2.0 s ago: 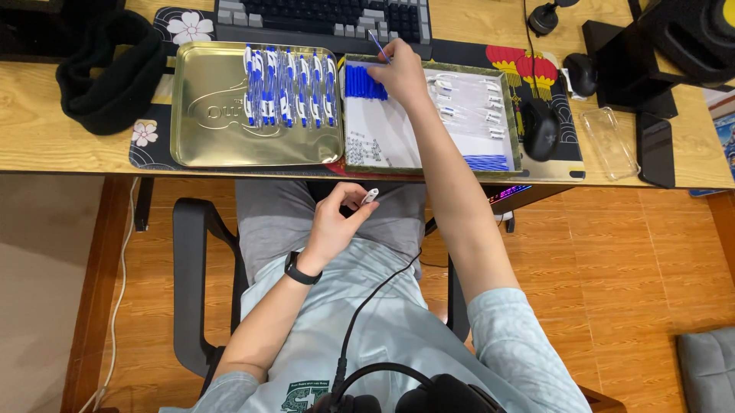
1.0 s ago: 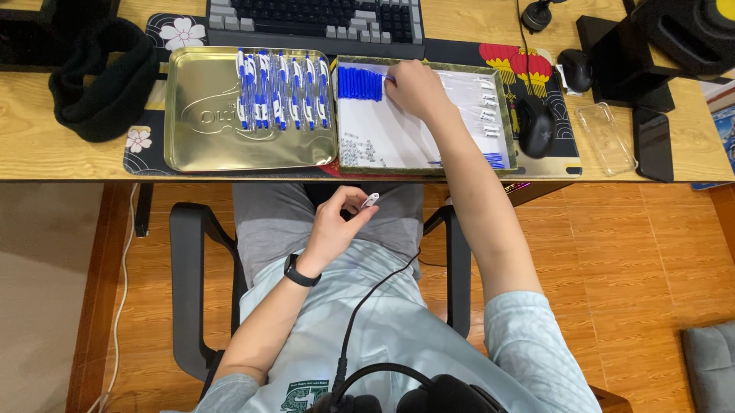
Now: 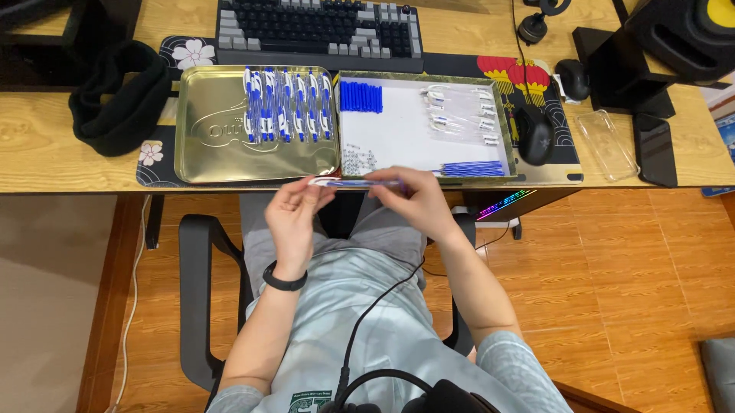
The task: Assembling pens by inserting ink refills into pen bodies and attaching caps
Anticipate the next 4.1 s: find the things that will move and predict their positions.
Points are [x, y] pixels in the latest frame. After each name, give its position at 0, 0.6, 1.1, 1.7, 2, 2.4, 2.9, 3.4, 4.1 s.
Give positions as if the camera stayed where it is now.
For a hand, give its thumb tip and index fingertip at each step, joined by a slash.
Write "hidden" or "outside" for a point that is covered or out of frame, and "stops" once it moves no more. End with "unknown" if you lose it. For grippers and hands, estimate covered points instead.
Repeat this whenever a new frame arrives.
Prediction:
thin blue ink refill: [394, 185] [462, 123] [474, 94] [402, 150] [416, 116] [394, 123] [425, 137] [472, 143] [480, 139]
clear pen barrel with white clip: [349, 182] [428, 112] [467, 100] [456, 96] stops
thin blue ink refill: hidden [367, 185] [370, 179] [367, 179] [362, 177] [359, 171] [423, 140] [476, 152] [468, 160]
small metal spring: hidden [375, 167] [375, 161] [374, 159] [379, 128] [383, 135] hidden hidden hidden
left hand: [314, 186]/[313, 178] [355, 206]/[361, 201] [356, 203]/[361, 201] [355, 201]/[360, 199] [353, 199]/[357, 198] [349, 197]/[355, 194] [352, 203]/[367, 197] [353, 201]/[367, 205] [237, 108]/[237, 109]
right hand: [372, 189]/[365, 178] [415, 126]/[416, 117] [468, 105]/[469, 103] [380, 158]/[368, 150] [382, 137]/[375, 132] [387, 139]/[382, 132] [405, 143]/[395, 139] [469, 157]/[470, 154] [465, 153]/[462, 149]

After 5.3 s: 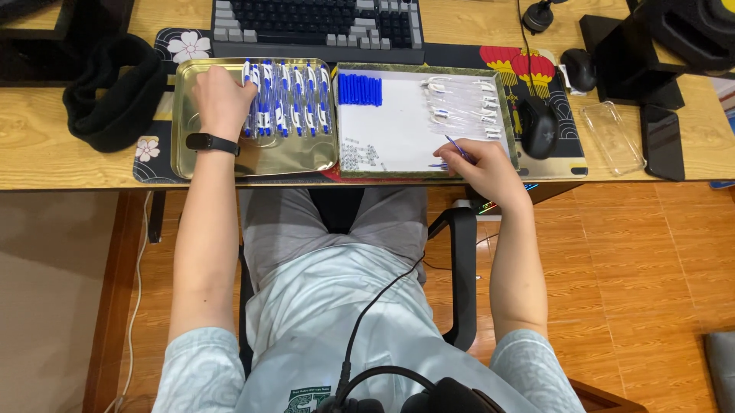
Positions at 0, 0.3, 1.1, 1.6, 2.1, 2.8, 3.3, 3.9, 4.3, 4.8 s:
thin blue ink refill: [458, 148] [454, 156] [413, 188] [419, 188] [412, 210] [416, 177] [399, 190] [442, 172] [400, 52] [384, 61]
clear pen barrel with white clip: [247, 89] [242, 70] [354, 163] [357, 157] [361, 165] [360, 170] [350, 195] [361, 194] [357, 189] [357, 187]
short blue pen plunger: hidden [244, 44] [363, 135] [364, 119] [342, 131] [359, 155] [360, 184] [386, 171] [386, 90] [382, 93]
left hand: [247, 85]/[238, 103] [236, 83]/[242, 93] [351, 168]/[357, 161] [355, 156]/[354, 137] [362, 163]/[363, 148] [364, 177]/[361, 162] [363, 196]/[350, 189] [370, 204]/[364, 188] [365, 202]/[360, 188] [364, 202]/[361, 188]
right hand: [444, 154]/[438, 159] [440, 160]/[434, 167] [397, 183]/[394, 170] [402, 178]/[398, 166] [387, 182]/[384, 175] [388, 168]/[376, 166] [360, 190]/[360, 177] [396, 161]/[392, 155] [383, 72]/[387, 63] [374, 72]/[384, 73]

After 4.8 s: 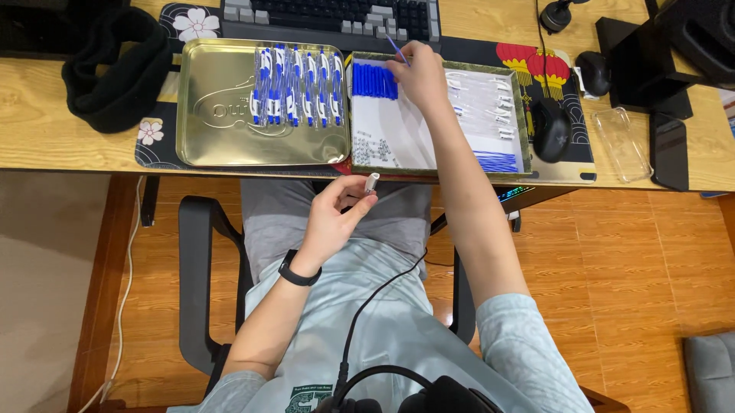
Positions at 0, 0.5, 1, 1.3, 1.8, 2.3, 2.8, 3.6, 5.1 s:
thin blue ink refill: [397, 50] [399, 62] [394, 68] [401, 67] [401, 80] [400, 79] [418, 92] [398, 174] [431, 122]
clear pen barrel with white clip: [371, 184] [375, 185] [376, 185] [376, 185] [376, 186] [374, 184] [358, 197] [379, 160] [474, 81]
left hand: [373, 198]/[371, 183] [376, 199]/[374, 185] [377, 199]/[374, 184] [377, 200]/[375, 185] [376, 200]/[374, 185] [374, 198]/[372, 184] [362, 197]/[348, 158] [356, 191]/[362, 188] [362, 191]/[370, 190]
right hand: [386, 62]/[396, 64] [392, 78]/[401, 93] [390, 75]/[399, 98] [403, 77]/[414, 101] [386, 103]/[403, 84] [381, 99]/[402, 80] [400, 99]/[402, 95] [365, 178]/[367, 168] [413, 129]/[399, 115]

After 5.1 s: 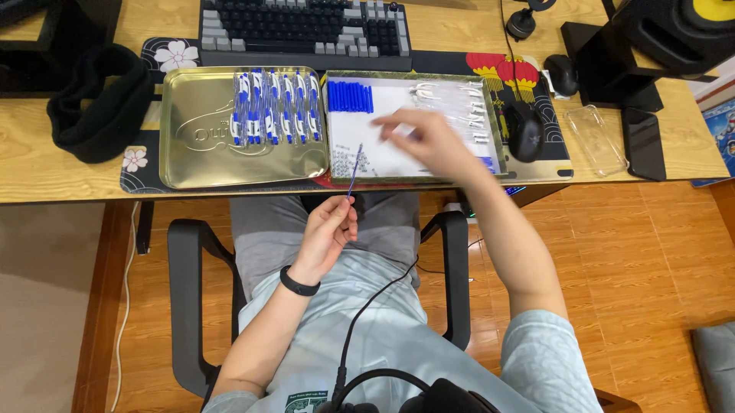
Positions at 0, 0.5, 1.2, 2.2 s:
thin blue ink refill: [402, 131] [365, 121] [414, 144] [464, 141]
thin blue ink refill: [354, 176] [342, 169] [397, 125] [459, 153]
small metal spring: [359, 150] [358, 132] hidden hidden
left hand: [346, 202]/[353, 200] [338, 198]/[346, 197] [333, 201]/[348, 196] [213, 136]/[212, 129]
right hand: [386, 138]/[371, 126] [360, 132]/[352, 114] [383, 145]/[381, 131] [459, 150]/[458, 147]

